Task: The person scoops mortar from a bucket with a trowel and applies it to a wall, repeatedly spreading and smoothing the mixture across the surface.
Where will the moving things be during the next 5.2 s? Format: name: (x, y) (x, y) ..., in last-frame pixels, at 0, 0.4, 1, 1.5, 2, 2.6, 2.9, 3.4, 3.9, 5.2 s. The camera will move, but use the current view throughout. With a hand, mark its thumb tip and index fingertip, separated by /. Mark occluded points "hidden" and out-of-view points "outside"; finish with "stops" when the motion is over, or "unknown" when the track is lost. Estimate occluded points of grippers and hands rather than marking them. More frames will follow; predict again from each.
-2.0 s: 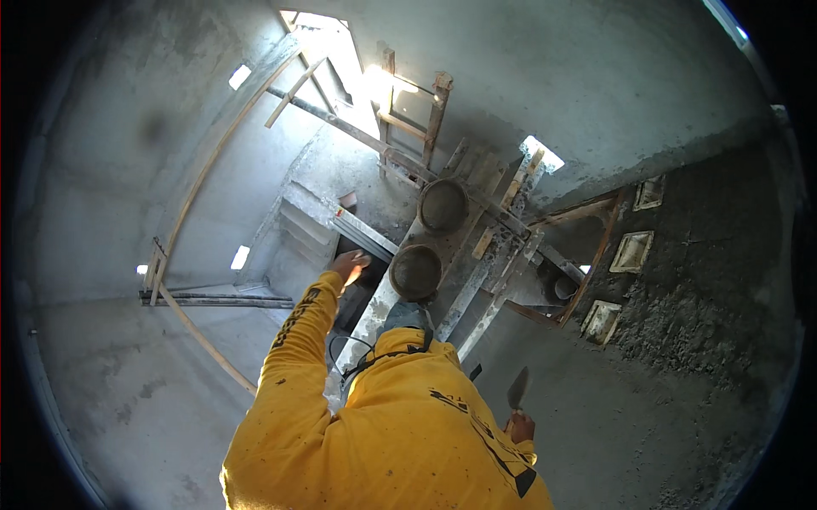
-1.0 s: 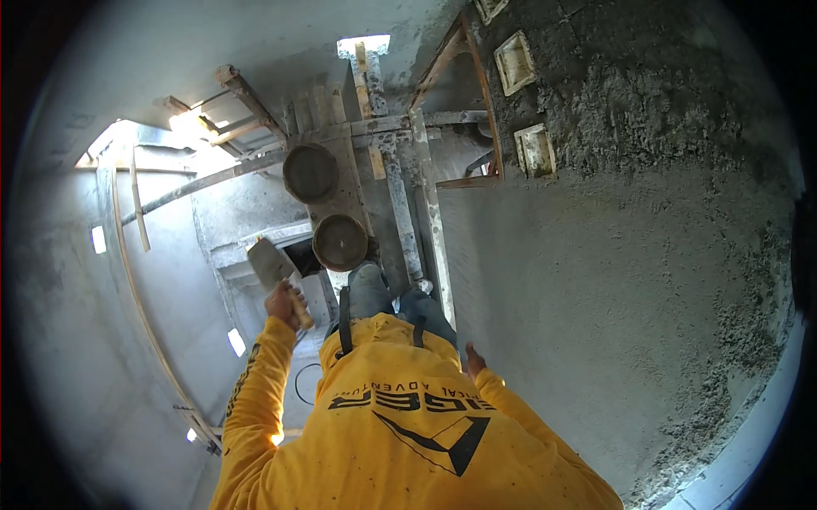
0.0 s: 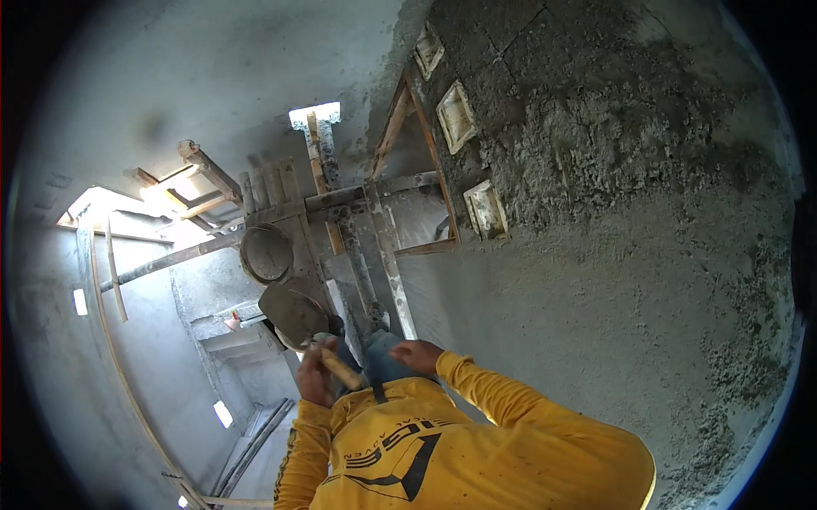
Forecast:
steel trowel with wooden handle: (304, 325) (367, 253) (506, 189) (511, 177) (397, 270) (334, 298) (294, 310) (315, 312) (307, 314) (315, 321)
left hand: (312, 348)/(323, 342) (356, 336)/(347, 322) (283, 390)/(280, 385) (302, 401)/(298, 397) (310, 394)/(306, 392) (329, 390)/(313, 391) (334, 396)/(318, 393) stops
right hand: (390, 360)/(393, 356) (397, 302)/(403, 284) (488, 221)/(495, 216) (483, 211)/(493, 207) (412, 302)/(417, 292) (357, 309)/(360, 302) (313, 312)/(314, 306) (324, 322)/(328, 317) (327, 322)/(331, 317) (316, 329)/(324, 326)

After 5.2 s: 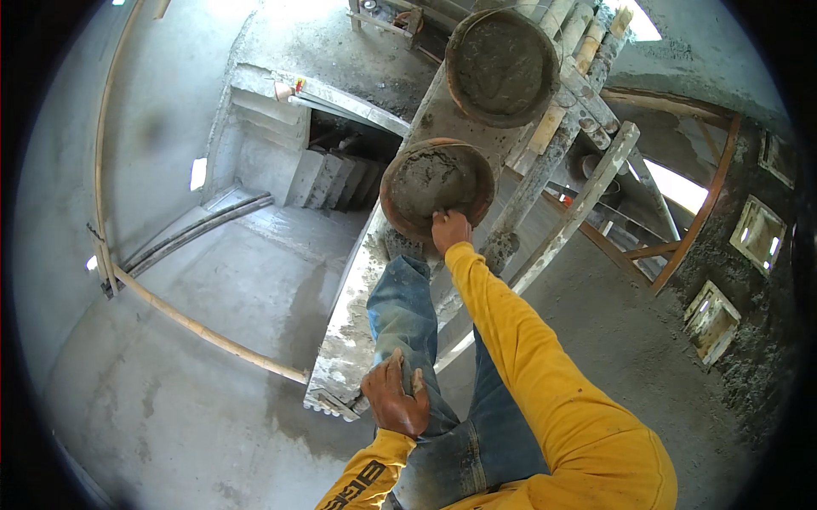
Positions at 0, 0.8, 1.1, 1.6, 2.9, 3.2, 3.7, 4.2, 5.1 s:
steel trowel with wooden handle: (442, 200) (437, 215) (434, 210) (456, 185) (434, 205) (458, 212) (718, 273) (786, 286) (774, 236)
left hand: (416, 376)/(398, 352) (409, 353)/(390, 329) (412, 352)/(397, 326) (411, 365)/(395, 342) (413, 372)/(399, 351) (426, 354)/(407, 337) (367, 293)/(340, 265) (245, 325)/(221, 299) (266, 362)/(234, 352)
right hand: (437, 215)/(446, 216) (454, 253)/(461, 251) (446, 225)/(442, 246) (461, 227)/(464, 221) (452, 231)/(459, 235) (484, 262)/(482, 255) (690, 338)/(696, 318) (762, 319)/(757, 308) (764, 251)/(756, 254)

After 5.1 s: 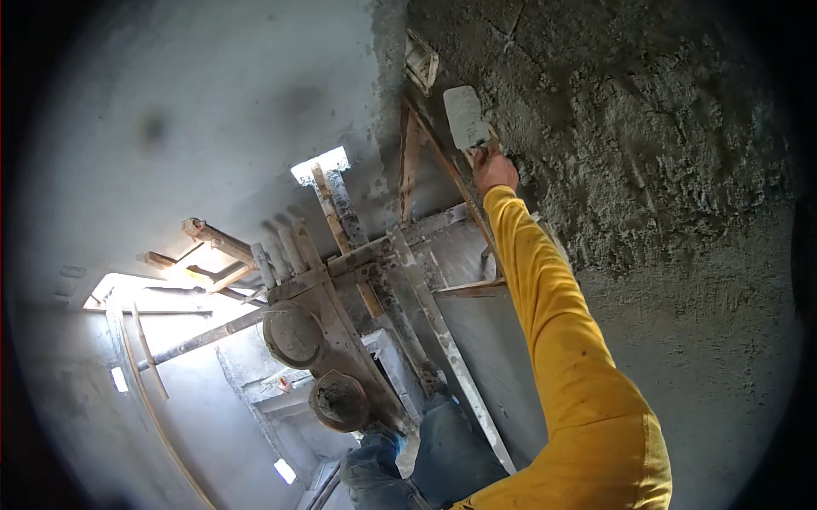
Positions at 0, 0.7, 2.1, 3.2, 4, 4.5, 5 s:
steel trowel with wooden handle: (468, 125) (455, 238) (513, 391) (334, 427) (292, 322) (266, 212) (327, 327)
orange-brown mortar bucket with wire handle: (340, 400) (340, 400) (338, 405) (300, 468) (289, 391) (247, 385) (275, 376)
left hand: outside (315, 500)/(304, 498) (350, 398)/(359, 398) outside/(356, 505) (304, 413)/(268, 378) (252, 394)/(246, 376) (238, 397)/(245, 383)
right hand: (478, 150)/(489, 155) (496, 256)/(507, 247) (528, 411)/(540, 410) (326, 469)/(335, 462) (214, 414)/(240, 413) (199, 293)/(222, 285) (386, 390)/(387, 361)

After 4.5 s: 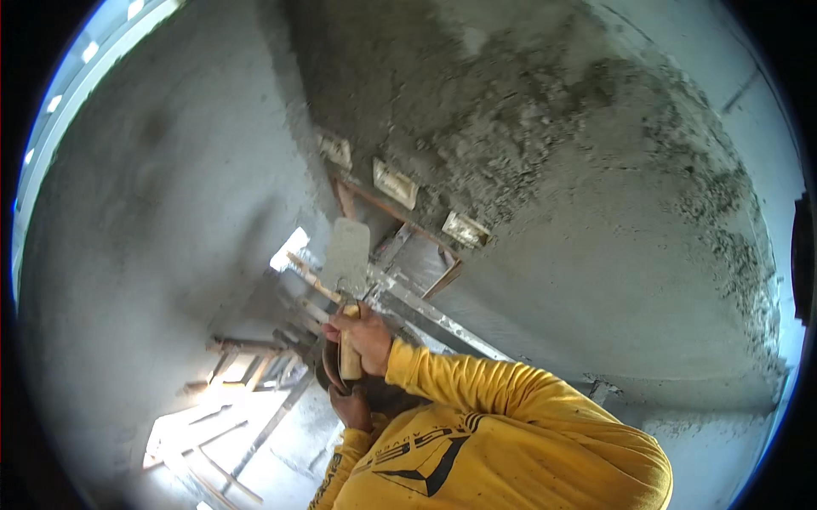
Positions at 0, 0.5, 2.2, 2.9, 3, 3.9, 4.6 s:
steel trowel with wooden handle: (347, 270) (386, 312) (421, 159) (392, 352) (389, 371) (383, 243) (387, 302)
orange-brown mortar bucket with wire handle: (361, 366) (368, 361) (358, 382) (372, 354) (370, 355) (359, 356) (371, 343)
left hand: (358, 385)/(346, 382) (353, 388)/(349, 383) (349, 417)/(346, 410) (361, 387)/(357, 383) (359, 386)/(355, 382) (345, 384)/(343, 381) (356, 375)/(354, 372)
right hand: (332, 319)/(339, 312) (427, 322)/(421, 310) (463, 176)/(462, 184) (419, 353)/(415, 347) (413, 373)/(412, 365) (406, 243)/(409, 245) (423, 313)/(419, 305)

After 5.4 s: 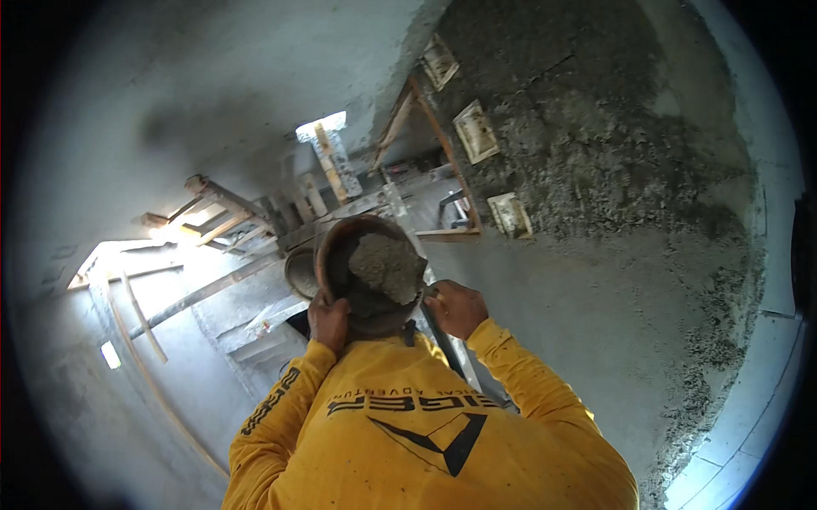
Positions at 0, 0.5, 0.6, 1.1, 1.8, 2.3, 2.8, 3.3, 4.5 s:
steel trowel with wooden handle: (397, 273) (486, 113) (551, 106) (431, 224) (407, 237) (421, 216) (703, 192) (510, 247) (455, 242)
orange-brown mortar bucket with wire handle: (368, 275) (335, 279) (318, 284) (344, 237) (391, 237) (366, 240) (322, 253) (397, 245) (426, 237)
left hand: (342, 304)/(337, 296) (307, 304)/(306, 298) (294, 310)/(293, 304) (313, 247)/(306, 246) (354, 239)/(344, 241) (324, 246)/(320, 241) (287, 267)/(287, 259) (359, 241)/(354, 235) (384, 237)/(373, 240)
right hand: (429, 302)/(438, 294) (497, 148)/(496, 151) (548, 135)/(543, 142) (468, 250)/(470, 241) (427, 279)/(434, 265) (454, 258)/(464, 246) (697, 240)/(689, 235) (545, 294)/(549, 273) (476, 294)/(486, 286)

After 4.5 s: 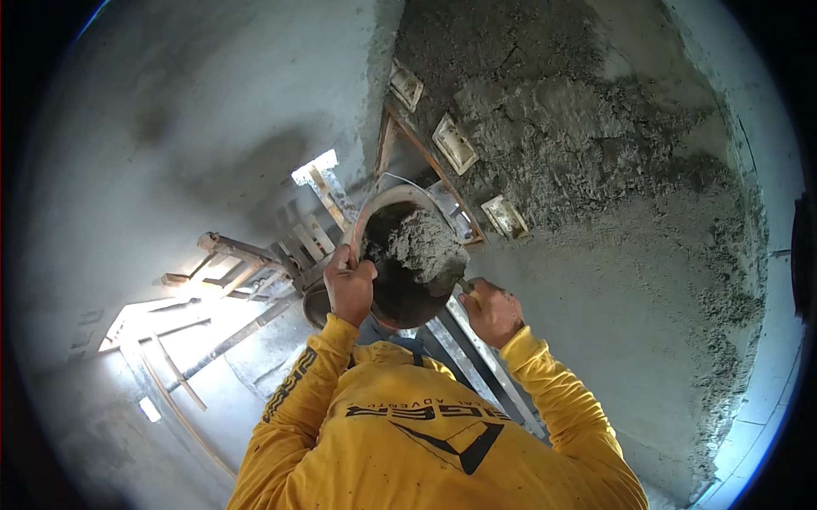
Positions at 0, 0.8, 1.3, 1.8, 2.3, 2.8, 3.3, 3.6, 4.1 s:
steel trowel with wooden handle: (434, 255) (483, 87) (487, 204) (431, 276) (426, 251) (409, 229) (652, 240) (523, 278) (483, 258)
orange-brown mortar bucket with wire handle: (403, 256) (306, 273) (344, 253) (416, 236) (410, 247) (369, 265) (357, 276) (407, 267) (463, 264)
left hand: (366, 264)/(356, 269) (277, 296)/(275, 291) (316, 259)/(309, 250) (406, 244)/(394, 248) (372, 253)/(357, 258) (331, 268)/(329, 257) (320, 288)/(318, 277) (370, 266)/(367, 260) (433, 252)/(424, 256)
right hand: (463, 299)/(473, 290) (513, 119)/(503, 122) (538, 241)/(537, 223) (439, 301)/(443, 290) (454, 291)/(463, 288) (466, 261)/(479, 254) (651, 266)/(643, 275) (547, 324)/(550, 317) (500, 306)/(503, 290)

